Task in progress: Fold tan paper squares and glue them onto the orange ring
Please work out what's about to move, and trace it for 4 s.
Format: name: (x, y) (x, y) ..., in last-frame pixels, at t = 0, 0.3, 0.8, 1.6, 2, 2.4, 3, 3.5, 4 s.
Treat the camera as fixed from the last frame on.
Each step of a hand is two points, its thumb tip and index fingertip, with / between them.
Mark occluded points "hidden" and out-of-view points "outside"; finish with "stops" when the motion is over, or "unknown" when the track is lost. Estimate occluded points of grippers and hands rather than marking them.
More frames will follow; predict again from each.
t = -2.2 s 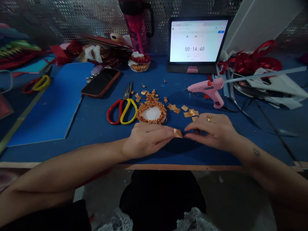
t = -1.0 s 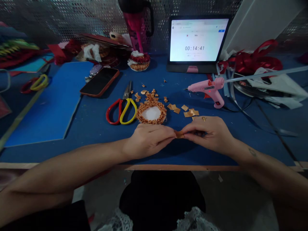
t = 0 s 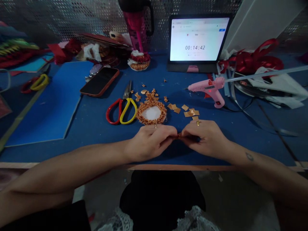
left hand: (173, 138)/(176, 135) (172, 137)/(181, 133) (170, 136)/(180, 130) (174, 137)/(177, 135) (173, 138)/(173, 142) (173, 141)/(170, 145) (173, 138)/(172, 143) (171, 140)/(168, 146) (168, 137)/(166, 141)
right hand: (183, 137)/(184, 139) (181, 138)/(178, 137) (180, 139)/(176, 135) (183, 137)/(181, 136) (182, 138)/(180, 140) (182, 140)/(179, 143) (181, 138)/(181, 140) (181, 141)/(179, 142) (177, 136)/(176, 137)

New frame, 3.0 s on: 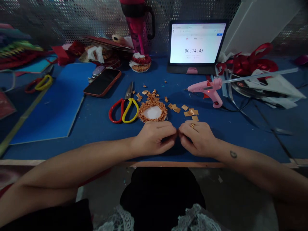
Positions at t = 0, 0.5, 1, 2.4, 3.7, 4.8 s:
left hand: (174, 136)/(173, 140) (172, 137)/(169, 143) (169, 134)/(167, 139) (153, 100)/(154, 100) (175, 148)/(170, 142) (175, 150)/(171, 147)
right hand: (181, 136)/(181, 138) (181, 138)/(179, 139) (177, 134)/(176, 134) (182, 123)/(179, 122) (195, 113)/(190, 113) (185, 131)/(174, 129)

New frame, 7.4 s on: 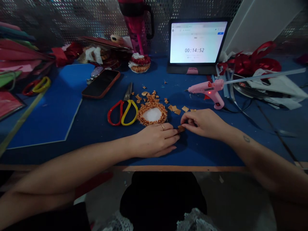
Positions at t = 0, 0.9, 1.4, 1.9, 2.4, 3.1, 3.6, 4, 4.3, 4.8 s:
pink hot glue gun: (210, 89) (211, 89) (212, 98) (214, 112) (211, 114) (212, 113) (215, 115) (213, 116) (212, 116) (220, 113)
left hand: (175, 148)/(181, 137) (177, 155)/(182, 138) stops
right hand: (185, 125)/(185, 124) (204, 103)/(215, 103) unknown

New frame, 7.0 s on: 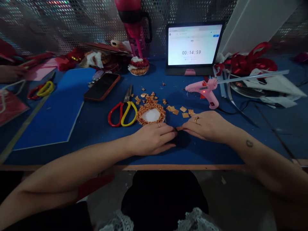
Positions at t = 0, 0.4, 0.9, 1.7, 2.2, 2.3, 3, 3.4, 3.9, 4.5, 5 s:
left hand: (174, 145)/(177, 135) (173, 137)/(172, 134) (172, 136)/(171, 134) (171, 135)/(173, 134) (171, 135)/(173, 133) (171, 135)/(173, 133) (168, 133)/(173, 134) (168, 133)/(173, 132) (168, 134)/(176, 130) stops
right hand: (187, 128)/(184, 126) (188, 133)/(183, 132) (187, 133)/(185, 134) (180, 133)/(178, 131) (180, 132)/(179, 130) (181, 132)/(178, 131) (182, 133)/(178, 134) (182, 134)/(179, 135) (179, 137)/(173, 135) (178, 136)/(174, 135) (177, 137)/(176, 137)

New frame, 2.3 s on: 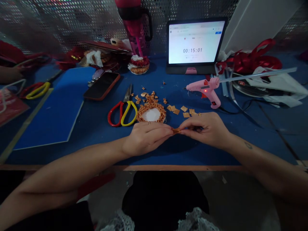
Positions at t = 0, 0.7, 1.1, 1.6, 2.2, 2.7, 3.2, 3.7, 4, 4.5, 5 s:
left hand: (171, 136)/(173, 134) (169, 134)/(174, 134) (169, 134)/(174, 132) (169, 134)/(177, 131) (169, 135)/(178, 131) (169, 137)/(179, 134) (170, 132)/(172, 129) (169, 133)/(171, 133) (170, 133)/(171, 132) stops
right hand: (181, 132)/(179, 131) (183, 133)/(179, 134) (183, 134)/(180, 135) (179, 138)/(173, 135) (179, 137)/(175, 135) (178, 137)/(176, 137) (180, 132)/(179, 131) (179, 134)/(179, 135) (179, 134)/(179, 136) (178, 131)/(177, 133) (178, 131)/(176, 131)

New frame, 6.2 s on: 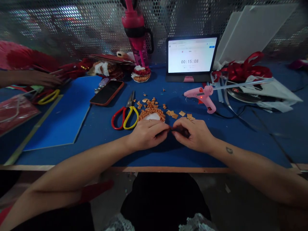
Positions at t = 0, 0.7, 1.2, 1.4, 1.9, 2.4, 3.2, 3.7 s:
tan paper square: (184, 119) (184, 119) (183, 119) (182, 119) (174, 129) (173, 131) (177, 129) (178, 128)
left hand: (167, 131)/(169, 130) (142, 96)/(142, 93) (169, 151)/(171, 149) (167, 147)/(170, 145) (172, 132)/(172, 130) (170, 131)/(171, 132) (173, 148)/(178, 138) (173, 148)/(179, 137)
right hand: (175, 133)/(175, 130) (189, 116)/(189, 116) (187, 120)/(186, 120) (187, 120)/(187, 120) (178, 129)/(179, 129) (178, 132)/(177, 130) (181, 128)/(182, 128) (182, 127)/(185, 127)

